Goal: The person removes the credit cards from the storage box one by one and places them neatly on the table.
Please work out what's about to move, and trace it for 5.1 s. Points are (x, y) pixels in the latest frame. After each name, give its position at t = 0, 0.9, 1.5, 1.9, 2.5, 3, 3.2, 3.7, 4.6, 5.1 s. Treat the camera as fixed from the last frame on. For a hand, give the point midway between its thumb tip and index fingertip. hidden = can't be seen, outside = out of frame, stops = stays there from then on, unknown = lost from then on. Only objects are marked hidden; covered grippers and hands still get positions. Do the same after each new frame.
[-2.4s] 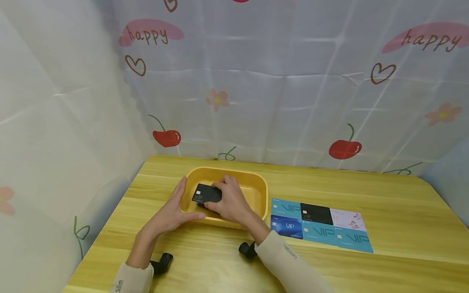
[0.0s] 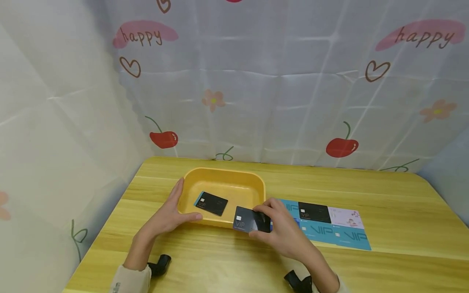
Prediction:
black VIP card: (252, 221) (281, 232) (280, 238) (281, 240) (283, 247) (285, 247) stops
right hand: (252, 222) (277, 234) (277, 239) (279, 243) (281, 250) (284, 250) (284, 248) (284, 247) (277, 233) (275, 224)

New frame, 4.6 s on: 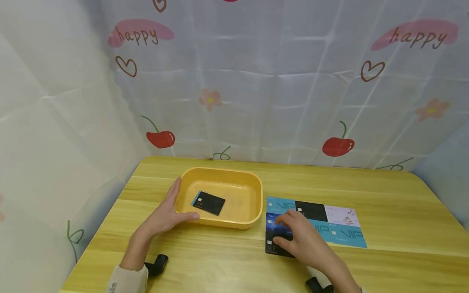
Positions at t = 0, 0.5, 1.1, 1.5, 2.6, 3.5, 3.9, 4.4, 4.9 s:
right hand: (274, 232) (272, 223) (267, 217) (255, 215) (232, 206) (215, 201) (210, 198) (210, 201) (212, 205)

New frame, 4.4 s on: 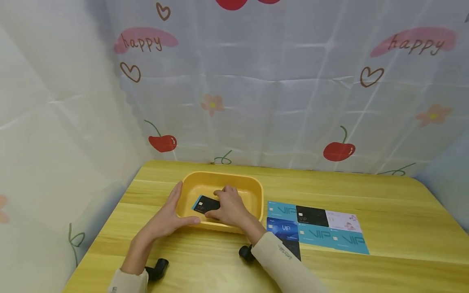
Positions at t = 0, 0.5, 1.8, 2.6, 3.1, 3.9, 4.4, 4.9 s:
black VIP card: (210, 207) (210, 207) (209, 206) (208, 204) (206, 203) (209, 206) (216, 212) (225, 219)
right hand: (211, 204) (213, 208) (213, 209) (211, 205) (211, 203) (215, 207) (221, 214) (230, 220)

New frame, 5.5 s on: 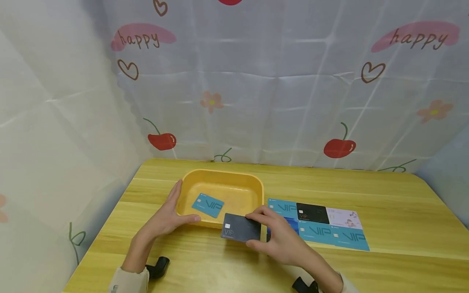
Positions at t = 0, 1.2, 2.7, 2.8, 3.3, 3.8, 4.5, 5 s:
black VIP card: (241, 228) (284, 248) (322, 257) stops
right hand: (246, 230) (287, 249) (324, 260) (324, 260) (324, 251) (322, 249) (324, 242) (315, 234)

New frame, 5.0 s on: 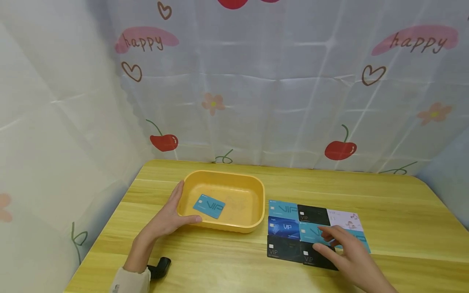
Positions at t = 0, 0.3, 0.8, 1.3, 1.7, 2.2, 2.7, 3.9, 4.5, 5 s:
right hand: (315, 235) (300, 227) (271, 219) (246, 212) (230, 205) (218, 199) (211, 203) (214, 210) (212, 207) (216, 207)

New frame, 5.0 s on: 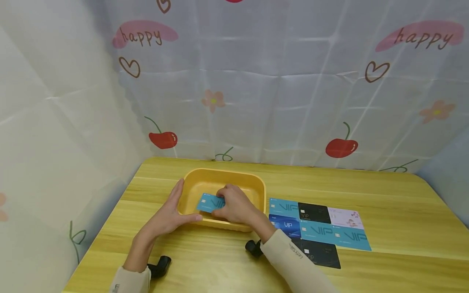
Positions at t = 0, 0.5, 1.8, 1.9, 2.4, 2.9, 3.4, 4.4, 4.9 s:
teal VIP card: (213, 204) (221, 204) (254, 223) (258, 226) (279, 241) (302, 251) (321, 259) (359, 273) (361, 266)
right hand: (216, 205) (224, 206) (255, 225) (258, 228) (276, 242) (296, 253) (318, 263) (355, 274) (358, 266)

